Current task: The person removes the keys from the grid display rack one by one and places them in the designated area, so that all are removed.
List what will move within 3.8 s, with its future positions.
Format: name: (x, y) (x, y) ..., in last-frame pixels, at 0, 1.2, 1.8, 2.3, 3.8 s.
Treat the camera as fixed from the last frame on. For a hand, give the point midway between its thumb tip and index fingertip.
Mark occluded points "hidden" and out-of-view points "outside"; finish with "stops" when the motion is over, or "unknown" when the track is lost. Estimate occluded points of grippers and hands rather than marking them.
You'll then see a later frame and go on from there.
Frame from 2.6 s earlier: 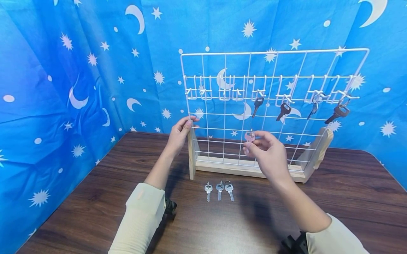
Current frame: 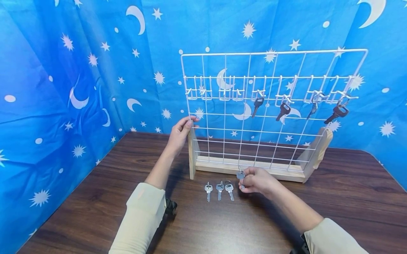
silver key with ring: (241, 177) (240, 186) stops
right hand: (243, 179) (243, 186) (243, 187) (244, 187) (260, 110)

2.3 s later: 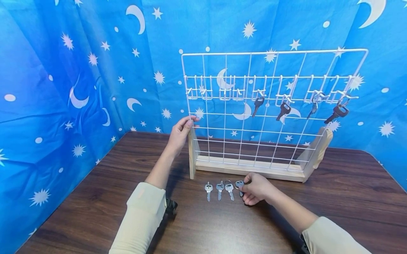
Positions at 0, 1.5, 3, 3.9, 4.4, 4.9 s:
silver square-headed key with ring: (258, 104) (258, 105) (259, 108) (261, 109) (263, 114) (264, 122)
right hand: (244, 186) (261, 110) (260, 107) (261, 107) (263, 113) (264, 121)

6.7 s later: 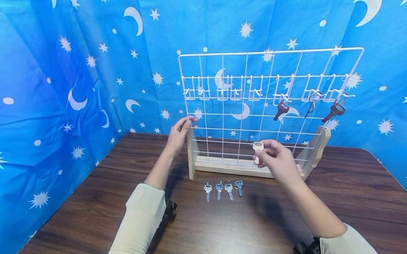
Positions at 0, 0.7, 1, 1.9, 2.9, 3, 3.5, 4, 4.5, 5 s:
silver square-headed key with ring: (258, 150) (255, 156) (255, 160) (253, 169) (253, 178) (253, 179) (252, 181) (250, 184) stops
right hand: (258, 148) (256, 155) (256, 159) (256, 168) (254, 178) (254, 180) (254, 183) (252, 185) stops

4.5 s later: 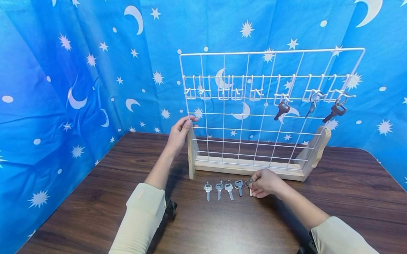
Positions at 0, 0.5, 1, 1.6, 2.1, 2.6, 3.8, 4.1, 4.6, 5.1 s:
silver square-headed key with ring: (282, 109) (282, 109) (282, 109) (282, 109) (282, 109) (282, 109) (285, 111) (287, 113) (291, 112) (294, 114)
right hand: (252, 186) (252, 186) (253, 186) (263, 175) (277, 142) (285, 118) (284, 111) (286, 112) (289, 111) (293, 111)

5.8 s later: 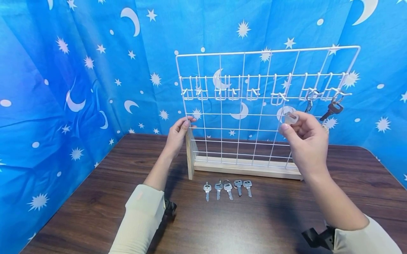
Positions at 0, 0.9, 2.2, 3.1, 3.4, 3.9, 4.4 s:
silver square-headed key with ring: (289, 121) (282, 136) (268, 158) (266, 169) (264, 175) (261, 181) (260, 183)
right hand: (288, 119) (281, 135) (268, 158) (265, 170) (264, 174) (262, 182) (260, 186)

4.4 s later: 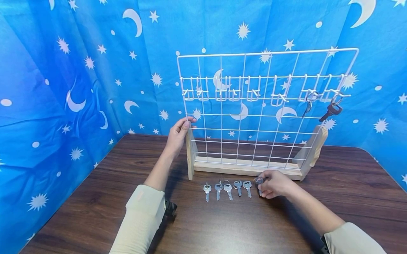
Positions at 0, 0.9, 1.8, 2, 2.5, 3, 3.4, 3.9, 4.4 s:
right hand: (260, 186) (259, 189) (261, 188) (262, 189) (262, 188) (266, 183) (271, 164) (300, 126) (306, 109)

